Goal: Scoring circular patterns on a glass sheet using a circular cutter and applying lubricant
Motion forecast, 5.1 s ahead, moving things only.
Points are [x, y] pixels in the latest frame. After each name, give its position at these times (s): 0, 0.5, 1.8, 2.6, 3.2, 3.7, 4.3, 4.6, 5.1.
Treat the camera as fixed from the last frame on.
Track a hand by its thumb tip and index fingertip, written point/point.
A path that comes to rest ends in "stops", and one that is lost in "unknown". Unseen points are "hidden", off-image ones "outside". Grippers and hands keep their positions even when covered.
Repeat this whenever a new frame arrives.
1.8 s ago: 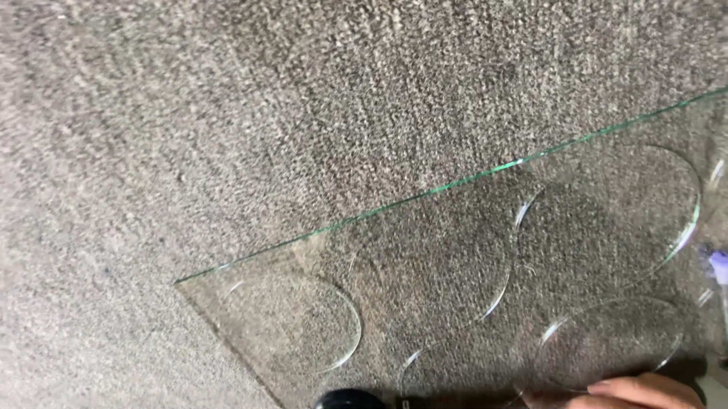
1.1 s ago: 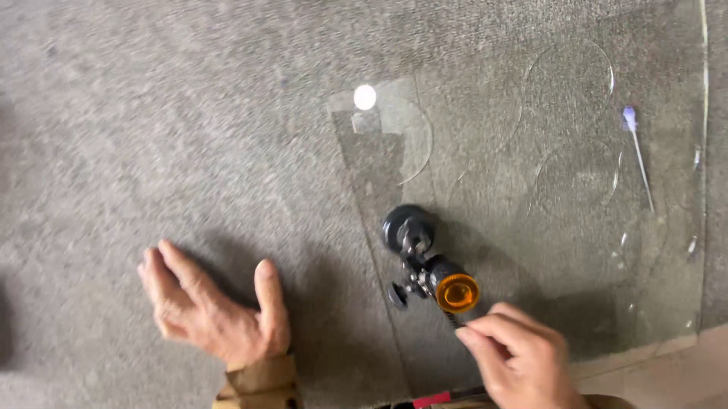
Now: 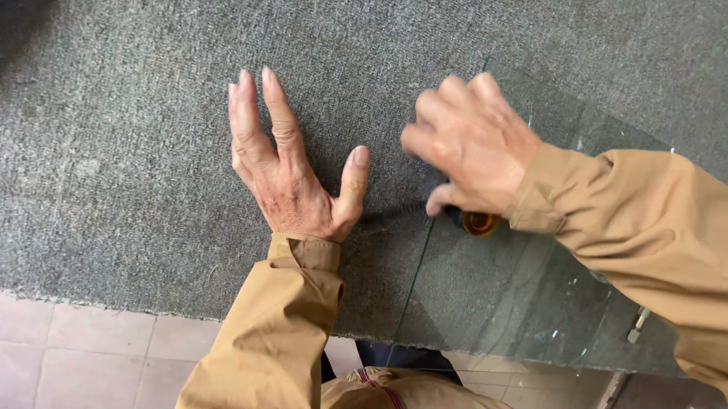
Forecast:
black circular glass cutter with orange knob: [466, 216] [470, 170] [489, 158] [498, 212] [483, 217] [478, 225] [504, 224] [517, 224] [337, 176]
pen-style glass cutter with brass end: [640, 322] [640, 322] [640, 322] [640, 322] [640, 322] [640, 322] [640, 322] [640, 322] [625, 274]
left hand: [364, 149]/[270, 82] [370, 147]/[278, 79] [456, 231]/[393, 140] [464, 231]/[395, 140] [463, 236]/[400, 142] [450, 227]/[473, 166] [452, 205]/[444, 160] [504, 239]/[499, 210] [334, 204]/[324, 193]
right hand: [430, 211]/[425, 143] [440, 162]/[453, 142] [483, 129]/[498, 119] [517, 223]/[549, 212] [500, 237]/[535, 234] [482, 191]/[492, 183] [480, 193]/[482, 209] [680, 288]/[683, 286] [620, 296]/[625, 299]

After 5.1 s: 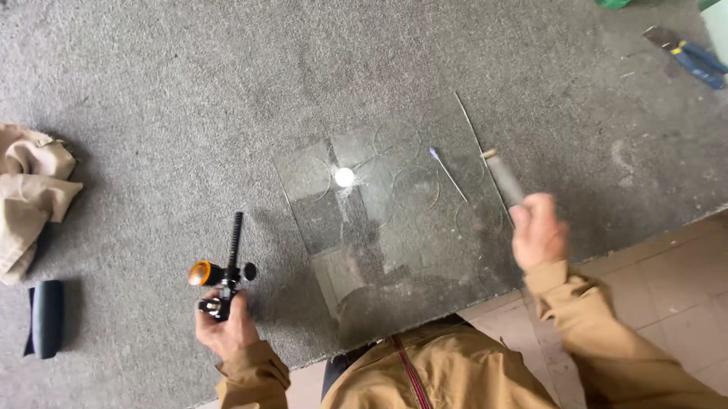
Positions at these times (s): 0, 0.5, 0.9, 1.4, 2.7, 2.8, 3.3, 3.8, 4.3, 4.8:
black circular glass cutter with orange knob: [229, 278] [226, 274] [230, 273] [226, 275] [388, 322] [395, 307] [460, 305] [444, 298] [439, 283] [454, 245]
pen-style glass cutter with brass end: [510, 190] [375, 243] [364, 235] [465, 226] [564, 174] stops
left hand: [238, 293]/[225, 292] [236, 289]/[210, 288] [238, 291]/[210, 287] [234, 292]/[214, 289] [401, 340]/[391, 336] [405, 326]/[394, 325] [446, 325]/[441, 306] [420, 315]/[423, 281] [419, 289]/[420, 264] [437, 257]/[432, 233]
right hand: [517, 208]/[527, 206] [386, 259]/[392, 252] [374, 257]/[381, 248] [465, 252]/[475, 244] [450, 259]/[439, 241] [476, 262]/[467, 250] [499, 275]/[494, 280] [500, 288]/[493, 288] [497, 293]/[489, 288] [505, 242]/[502, 237]

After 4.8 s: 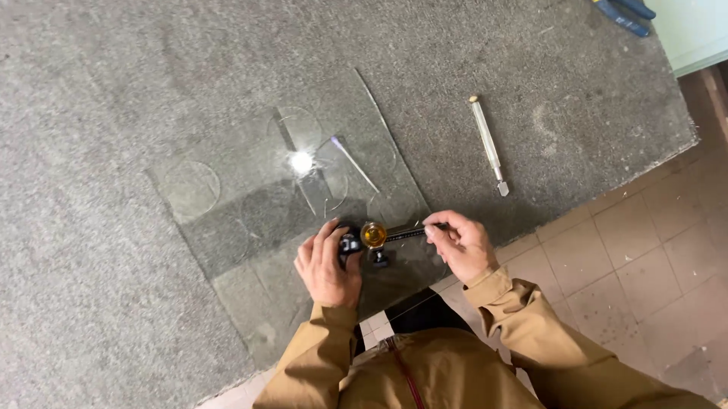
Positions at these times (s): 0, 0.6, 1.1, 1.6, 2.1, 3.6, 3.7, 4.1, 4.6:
black circular glass cutter with orange knob: [375, 240] [375, 238] [373, 246] [375, 247] [375, 241] [379, 240] [378, 239] [377, 251] [373, 256]
left hand: [360, 255]/[347, 231] [358, 254]/[333, 227] [346, 251]/[329, 238] [348, 250]/[323, 242] [343, 235]/[325, 226] [347, 253]/[334, 230] [347, 250]/[335, 228] [336, 267]/[331, 257] unknown

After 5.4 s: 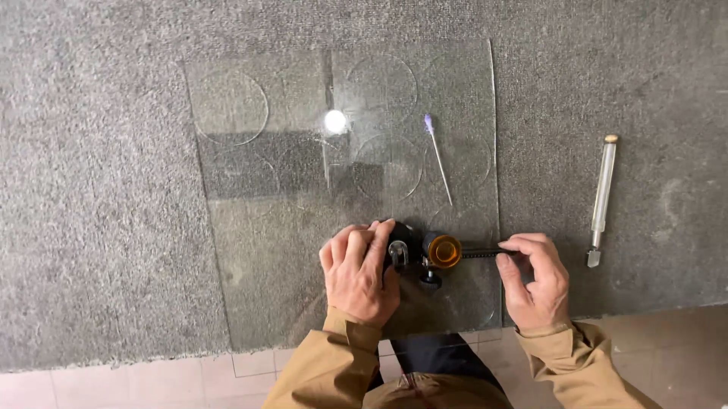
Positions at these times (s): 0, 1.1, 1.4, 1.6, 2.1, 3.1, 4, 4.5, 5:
black circular glass cutter with orange knob: [432, 253] [441, 247] [434, 259] [431, 262] [415, 261] [418, 261] [431, 258] [425, 257] [424, 264]
left hand: [395, 273]/[390, 221] [393, 270]/[391, 222] [389, 273]/[392, 222] [388, 273]/[392, 223] [389, 273]/[392, 222] [400, 271]/[393, 222] [301, 217]/[246, 182] unknown
right hand: [505, 253]/[505, 246] [518, 226]/[515, 224] [514, 260]/[509, 258] [509, 272]/[504, 270] [412, 283]/[421, 264] [391, 228]/[416, 240] [536, 250]/[542, 250] [505, 268]/[510, 261] [508, 256]/[513, 251]

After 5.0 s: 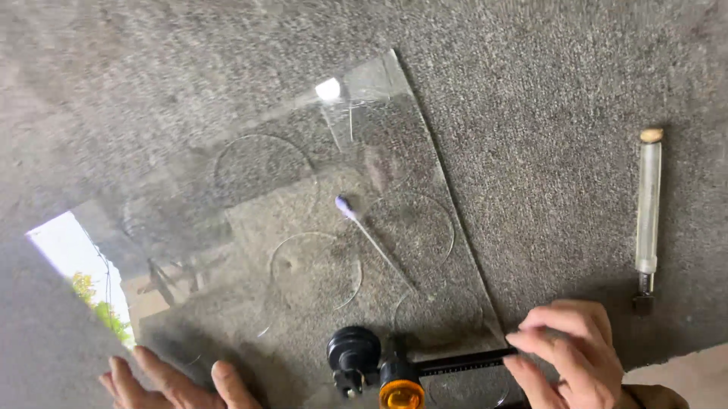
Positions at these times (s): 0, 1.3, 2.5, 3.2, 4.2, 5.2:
purple-tipped lubricant swab: [378, 247] outside [424, 361] [364, 305] [382, 308] outside
left hand: [220, 365]/[134, 349] outside/[86, 408] outside outside outside/[89, 407] outside
right hand: [509, 343]/[515, 336] outside [445, 397]/[436, 385] [384, 298]/[392, 296] [420, 308]/[431, 317] outside

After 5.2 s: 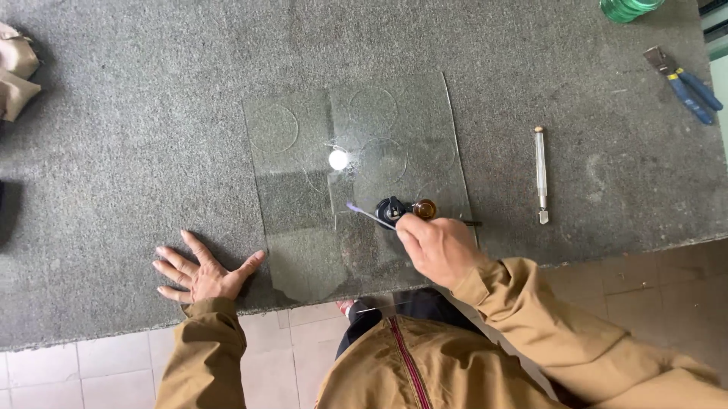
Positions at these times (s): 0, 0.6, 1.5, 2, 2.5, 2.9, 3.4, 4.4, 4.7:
black circular glass cutter with orange knob: [414, 211] [414, 211] [410, 259] [413, 257] [417, 255] [427, 226] [398, 242] [361, 245] [382, 194]
purple-tipped lubricant swab: [374, 218] [417, 135] [406, 136] [406, 136] [406, 136] [406, 136] [406, 136] [406, 136] hidden
right hand: [400, 229]/[399, 236] [443, 155]/[448, 150] [468, 228]/[472, 231] [463, 245]/[473, 243] [463, 229]/[469, 233] [467, 223]/[473, 227] [383, 281]/[387, 292] [358, 246]/[339, 206] [364, 191]/[375, 146]

